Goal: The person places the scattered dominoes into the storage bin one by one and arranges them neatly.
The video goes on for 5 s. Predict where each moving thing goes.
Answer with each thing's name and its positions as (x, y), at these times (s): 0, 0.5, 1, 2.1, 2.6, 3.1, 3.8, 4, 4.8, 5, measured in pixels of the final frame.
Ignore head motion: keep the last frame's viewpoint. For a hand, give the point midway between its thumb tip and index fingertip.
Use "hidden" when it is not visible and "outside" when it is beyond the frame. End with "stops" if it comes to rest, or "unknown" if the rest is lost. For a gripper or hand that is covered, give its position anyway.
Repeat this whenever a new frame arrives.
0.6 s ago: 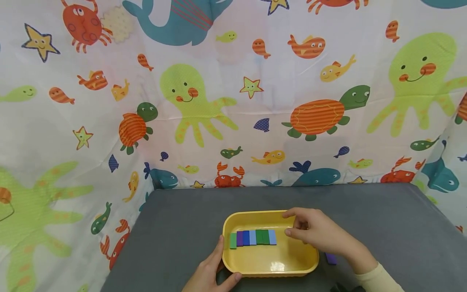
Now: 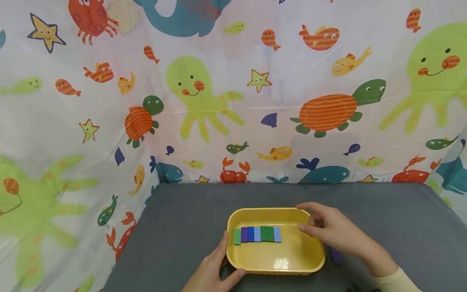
purple domino: (336, 255) (336, 255) (336, 255) (334, 240) (332, 230) (319, 218) (304, 216) (298, 216) (286, 222) (286, 225)
right hand: (298, 217) (320, 224) (334, 254) (331, 242) (328, 231) (316, 220) (301, 219) (296, 219) (286, 225) (286, 226)

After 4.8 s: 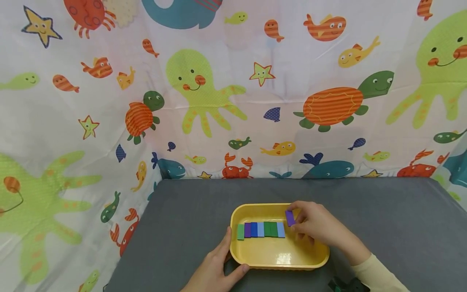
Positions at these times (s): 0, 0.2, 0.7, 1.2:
purple domino: (290, 217) (290, 220) (287, 225) (287, 227)

